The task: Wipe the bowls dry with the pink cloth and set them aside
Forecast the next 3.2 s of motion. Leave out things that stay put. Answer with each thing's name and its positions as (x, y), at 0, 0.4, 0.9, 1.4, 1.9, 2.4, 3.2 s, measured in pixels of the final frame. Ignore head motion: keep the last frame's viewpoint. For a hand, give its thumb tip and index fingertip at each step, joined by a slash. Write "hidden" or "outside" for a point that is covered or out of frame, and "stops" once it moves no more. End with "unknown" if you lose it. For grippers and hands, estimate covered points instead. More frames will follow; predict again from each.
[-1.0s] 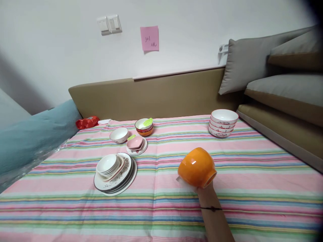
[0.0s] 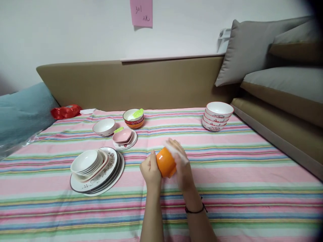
orange ceramic bowl: (169, 162) (166, 165) (165, 161) (175, 157) (166, 163) (164, 164) (158, 162)
pale pink cloth: (176, 153) (177, 152) (183, 150) (175, 178) (173, 156) (168, 157) (171, 154)
left hand: (153, 151)/(153, 166) (151, 154)/(153, 170) (144, 154)/(147, 167) (153, 151)/(155, 164) (150, 153)/(152, 168) (151, 153)/(152, 169) (143, 155)/(144, 170)
right hand: (176, 154)/(167, 143) (178, 154)/(168, 142) (184, 152)/(175, 140) (190, 149)/(175, 143) (171, 159)/(164, 146) (166, 162)/(160, 146) (167, 158)/(165, 141)

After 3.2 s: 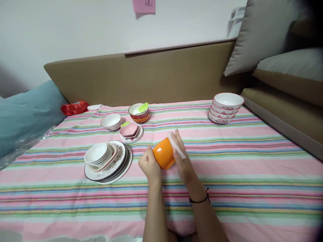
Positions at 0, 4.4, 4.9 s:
orange ceramic bowl: (165, 153) hidden (196, 150)
pale pink cloth: (177, 146) hidden (181, 162)

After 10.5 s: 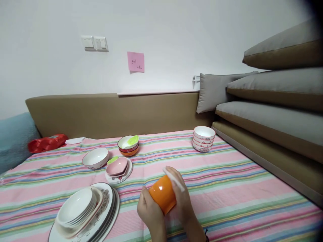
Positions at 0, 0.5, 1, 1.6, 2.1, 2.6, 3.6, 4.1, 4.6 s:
orange ceramic bowl: (164, 194) (153, 193) (159, 178) (156, 184) (162, 184) (169, 184) (157, 182) (177, 178) (167, 183)
pale pink cloth: (174, 179) (164, 187) (171, 167) (173, 168) (174, 181) hidden (172, 184) (172, 180) (172, 174)
left hand: (145, 185)/(151, 197) (138, 187)/(144, 196) (146, 167)/(146, 172) (137, 180)/(141, 185) unknown
right hand: (172, 180)/(165, 169) (159, 197)/(153, 176) (167, 171)/(164, 152) (162, 177)/(169, 158) (177, 168)/(169, 161) unknown

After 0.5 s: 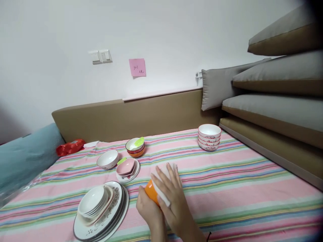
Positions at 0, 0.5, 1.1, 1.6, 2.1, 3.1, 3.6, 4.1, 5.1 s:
orange ceramic bowl: (156, 191) (161, 177) (160, 183) (165, 183) (170, 183) (159, 181) (177, 177) (169, 183) (166, 182)
pale pink cloth: (164, 186) (170, 167) (174, 168) (177, 181) hidden (174, 183) (173, 179) (172, 174) (177, 171)
left hand: (143, 185)/(148, 194) (148, 167)/(149, 172) (142, 179)/(146, 184) unknown
right hand: (160, 195)/(154, 175) (166, 171)/(163, 154) (164, 177)/(169, 159) (178, 168)/(172, 161) unknown

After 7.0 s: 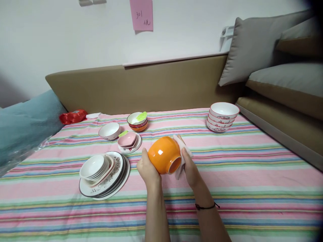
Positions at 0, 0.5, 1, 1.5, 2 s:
orange ceramic bowl: (165, 155) (168, 156) (182, 152) (169, 160) (171, 152)
pale pink cloth: (182, 154) (182, 145) (180, 149) (177, 152) (174, 175)
left hand: (145, 148)/(149, 161) (151, 148)/(153, 163) (162, 144)/(167, 154) (157, 146)/(160, 164) (149, 148)/(154, 157)

